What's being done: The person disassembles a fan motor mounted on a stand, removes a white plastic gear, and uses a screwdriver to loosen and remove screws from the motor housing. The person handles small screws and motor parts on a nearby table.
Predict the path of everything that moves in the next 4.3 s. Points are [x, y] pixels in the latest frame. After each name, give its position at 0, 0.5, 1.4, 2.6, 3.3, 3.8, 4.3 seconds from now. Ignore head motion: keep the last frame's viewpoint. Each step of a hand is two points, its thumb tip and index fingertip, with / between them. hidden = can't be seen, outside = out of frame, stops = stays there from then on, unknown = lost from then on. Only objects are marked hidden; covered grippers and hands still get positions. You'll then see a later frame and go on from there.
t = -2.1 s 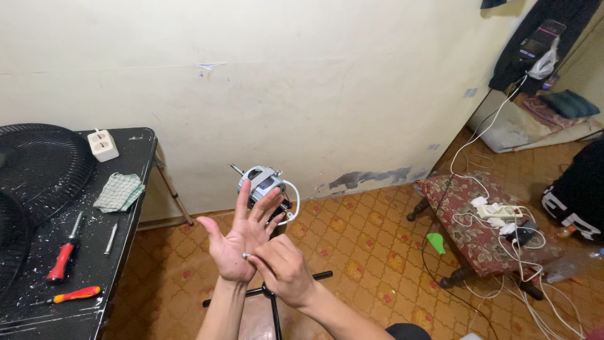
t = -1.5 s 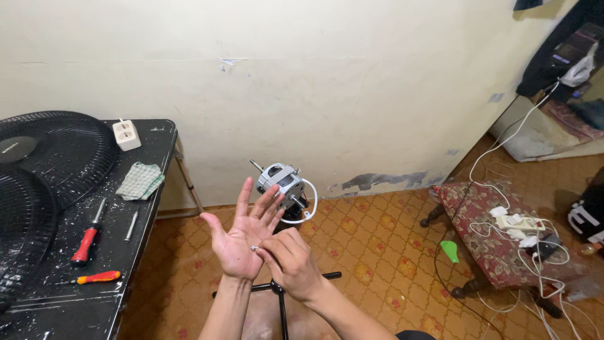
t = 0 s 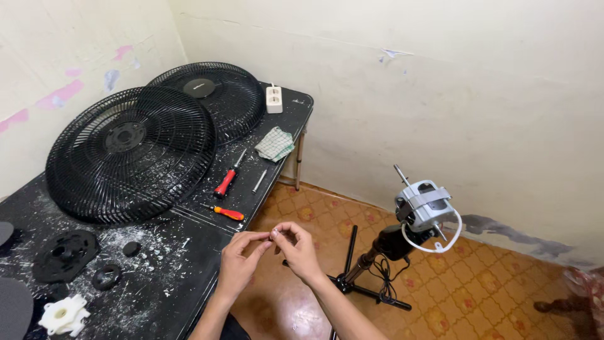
small silver screw: [274, 233] [225, 230] [192, 236] hidden hidden hidden hidden
small red and orange screwdriver: [226, 212] [226, 212] [226, 212] [226, 212] [226, 212] [238, 209] [267, 204]
left hand: [267, 243]/[265, 235] [191, 262]/[191, 255] [198, 261]/[199, 255] [196, 261]/[196, 256] [270, 240]/[266, 237] [231, 212]/[240, 198] [259, 210]/[264, 197]
right hand: [275, 233]/[274, 232] [228, 235]/[229, 230] [193, 240]/[199, 235] [237, 237]/[239, 232] [362, 242]/[366, 239] [434, 233]/[447, 222] [447, 242]/[455, 230]

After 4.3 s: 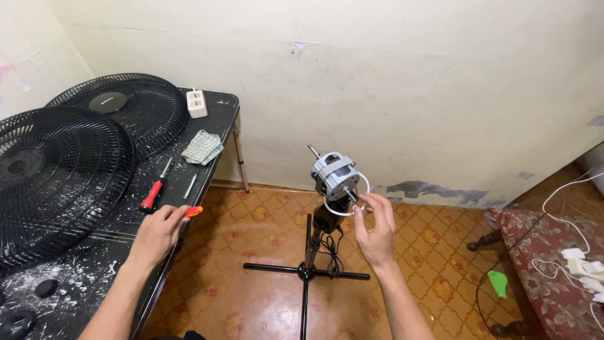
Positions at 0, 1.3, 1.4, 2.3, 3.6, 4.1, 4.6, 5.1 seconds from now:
small red and orange screwdriver: [192, 212] [386, 188] [382, 187] [352, 192] [289, 201] [264, 204] [265, 191] [274, 192]
silver fan motor: [336, 175] [329, 174] [329, 173] [313, 166] [321, 171] [310, 166] [309, 161] [309, 161]
left hand: [185, 220]/[188, 206] [337, 196]/[307, 165] [332, 195]/[308, 163] [290, 156]/[312, 174] [286, 211]/[286, 197] [258, 212]/[260, 203] [264, 194]/[262, 187] [272, 195]/[272, 188]
right hand: [358, 209]/[362, 196] [387, 192]/[373, 194] [384, 192]/[370, 196] [350, 203]/[342, 196] [342, 187]/[346, 176] [323, 184]/[325, 156] [318, 178]/[324, 153] [319, 179]/[324, 152]

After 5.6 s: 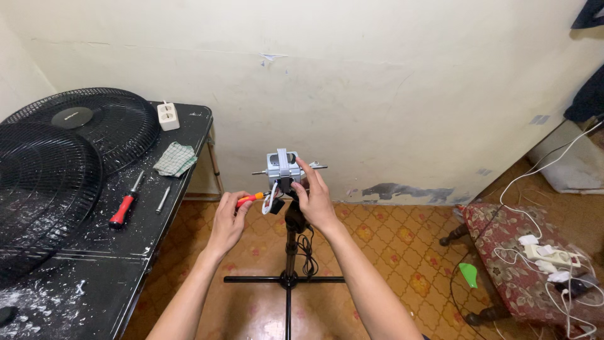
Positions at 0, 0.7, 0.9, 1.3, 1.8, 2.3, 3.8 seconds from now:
small red and orange screwdriver: [249, 198] [259, 201] [259, 199] [258, 199] [252, 191] [259, 192] [268, 195]
left hand: [249, 202]/[249, 196] [256, 203]/[255, 202] [256, 202]/[253, 196] [255, 205]/[248, 198] [252, 197]/[247, 184] [255, 195]/[255, 192] [263, 194]/[257, 195]
right hand: [295, 185]/[298, 158] [301, 182]/[306, 177] [302, 182]/[302, 185] [301, 183]/[296, 189] [290, 190]/[290, 191] [293, 191]/[291, 195] [292, 192]/[297, 189]

